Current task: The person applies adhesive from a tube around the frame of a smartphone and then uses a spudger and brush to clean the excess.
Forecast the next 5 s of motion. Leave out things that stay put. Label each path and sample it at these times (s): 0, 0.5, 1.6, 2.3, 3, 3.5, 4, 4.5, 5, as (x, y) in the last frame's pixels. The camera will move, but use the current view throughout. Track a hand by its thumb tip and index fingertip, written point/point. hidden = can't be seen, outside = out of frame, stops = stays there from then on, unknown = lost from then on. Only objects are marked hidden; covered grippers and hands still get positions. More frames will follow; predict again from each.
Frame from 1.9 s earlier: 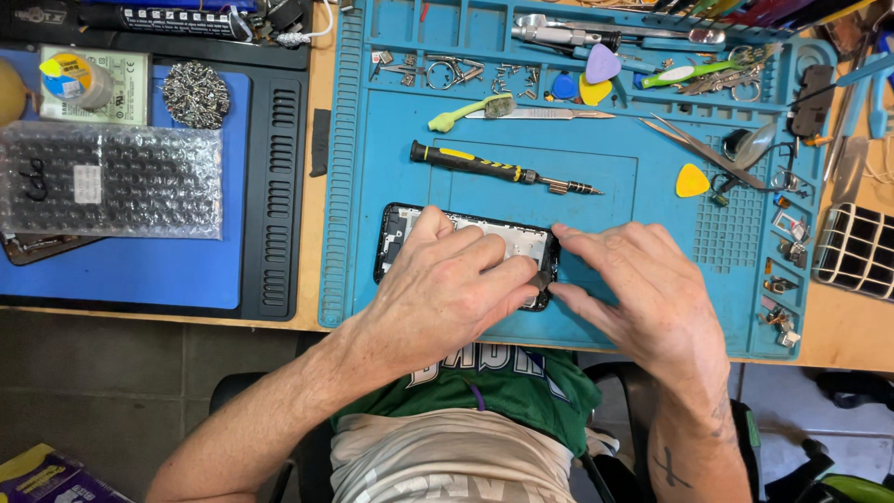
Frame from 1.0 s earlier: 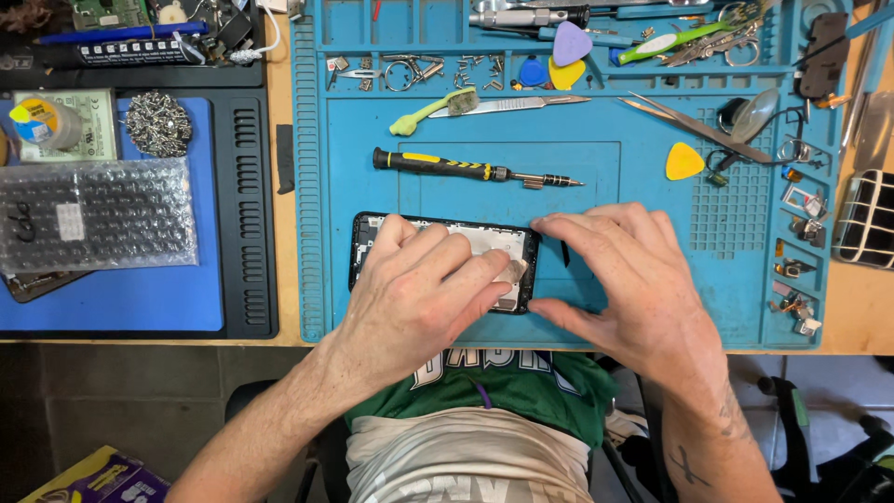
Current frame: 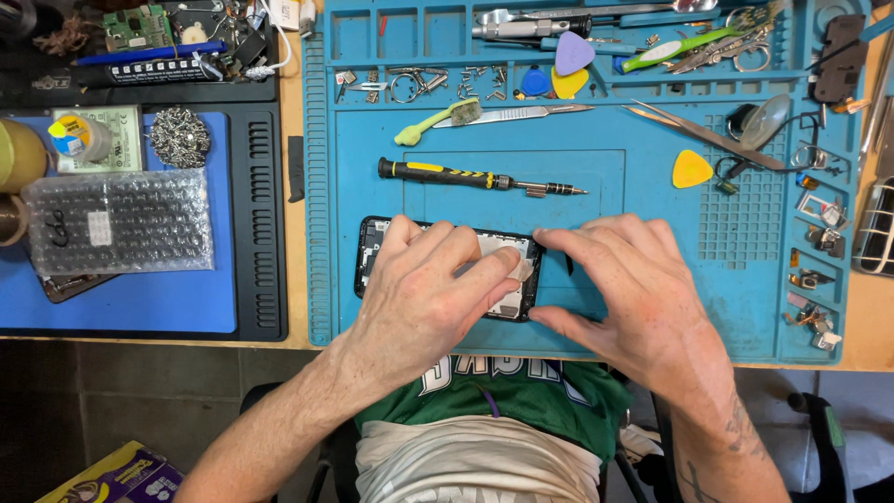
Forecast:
flat metal spudger: (518, 271) (519, 258) (517, 251) (518, 250) (531, 256) (531, 257) (531, 260) (530, 265) (527, 270)
left hand: (519, 281)/(509, 266) (522, 270)/(511, 255) (519, 256)/(506, 257) (518, 260)/(511, 252) (526, 268)/(528, 253) (531, 269)/(527, 257) (532, 270)/(525, 259) (529, 267)/(517, 265) (533, 279)/(519, 262)
right hand: (527, 318)/(546, 246) (525, 322)/(546, 240) (527, 326)/(549, 237) (527, 325)/(549, 233) (545, 283)/(572, 219) (548, 275)/(563, 214) (545, 272)/(557, 211) (539, 272)/(540, 245) (542, 277)/(541, 263)

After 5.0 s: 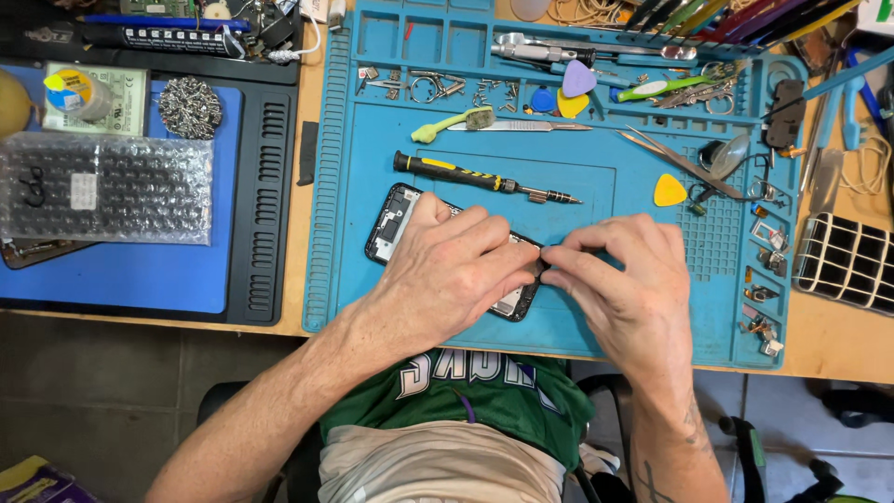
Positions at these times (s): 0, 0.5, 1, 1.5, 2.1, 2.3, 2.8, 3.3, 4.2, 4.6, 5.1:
flat metal spudger: (532, 268) (537, 271) (518, 252) (515, 258) (522, 256) (517, 257) (506, 248) (479, 232) (441, 245) (444, 241) (432, 254)
black adhesive strip scraps: (562, 260) (562, 260) (562, 260) (562, 260) (562, 260) (562, 260) (562, 260) (562, 260) (562, 260) (562, 260) (555, 278)
left hand: (536, 277)/(526, 260) (543, 279)/(530, 272) (511, 260)/(512, 253) (508, 258)/(512, 255) (522, 260)/(517, 257) (522, 261)/(517, 253) (504, 256)/(498, 252) (480, 241)/(474, 234) (461, 261)/(456, 255) (466, 257)/(459, 245) (450, 261)/(448, 255)
right hand: (546, 275)/(546, 261) (568, 262)/(572, 276) (575, 263)/(587, 264) (537, 278)/(553, 259) (541, 269)/(553, 258) (546, 250)/(537, 254) (570, 246)/(576, 257) (582, 266)/(572, 245) (562, 298)/(551, 294) (552, 281)/(571, 257) (563, 291)/(571, 288)

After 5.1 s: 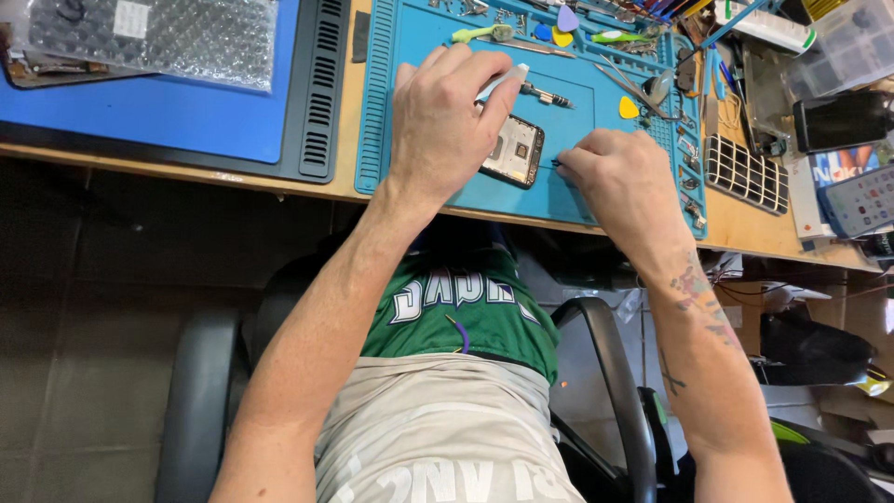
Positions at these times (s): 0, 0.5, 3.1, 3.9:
flat metal spudger: (501, 82) (505, 80) (541, 161) (533, 164)
left hand: (519, 83)/(512, 86) (524, 81)/(513, 91) (549, 168)/(543, 154) (539, 167)/(529, 152)
right hand: (563, 174)/(568, 172) (573, 167)/(581, 178) (692, 314)/(695, 303) (620, 175)/(625, 182)

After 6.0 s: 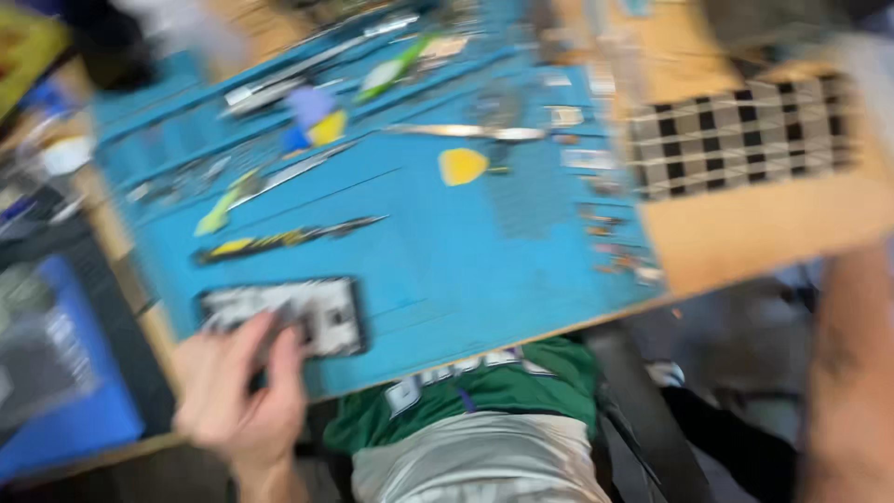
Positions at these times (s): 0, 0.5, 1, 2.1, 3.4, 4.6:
flat metal spudger: (284, 321) (370, 302) (400, 251) stops
thin blue-handled pry tool: hidden hidden hidden hidden (518, 362) (194, 411)
left hand: (279, 343)/(261, 336) (358, 307)/(334, 322) (257, 263)/(230, 248) (246, 225)/(233, 222) outside/(300, 490) (271, 357)/(273, 360)

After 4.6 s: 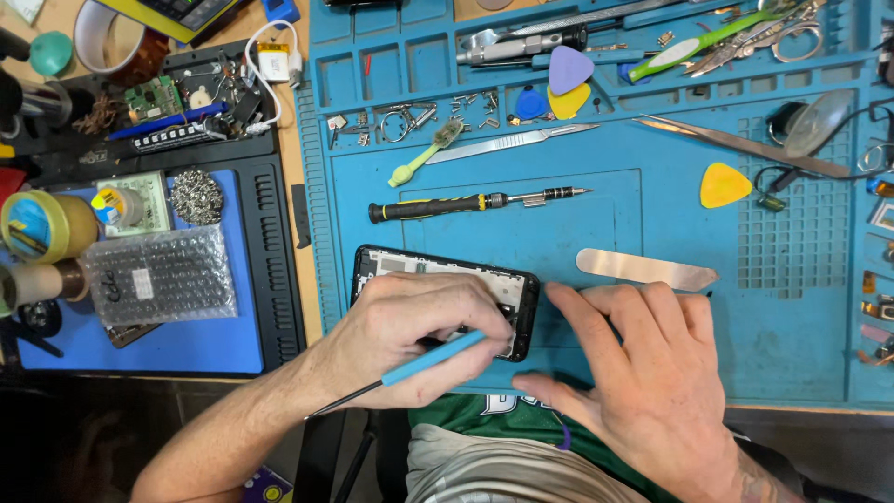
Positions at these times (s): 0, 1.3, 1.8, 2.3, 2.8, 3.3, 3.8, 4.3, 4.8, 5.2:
thin blue-handled pry tool: (412, 367) (483, 402) (468, 391) (470, 396) (460, 390) (456, 392) (468, 394) stops
left hand: (502, 343)/(501, 346) (525, 316)/(503, 344) (522, 317)/(497, 341) (520, 314)/(499, 344) (514, 309)/(489, 346) (509, 316)/(484, 350) (477, 328)/(470, 363) (512, 314)/(493, 349) (518, 312)/(496, 346) (524, 318)/(503, 350)
right hand: (513, 388)/(563, 293) (525, 356)/(540, 314) (522, 359)/(540, 317) (521, 364)/(538, 315) (519, 360)/(541, 311) (516, 362)/(545, 312) (510, 365)/(542, 315) (512, 364)/(543, 315) (514, 362)/(542, 311) (513, 355)/(541, 314)

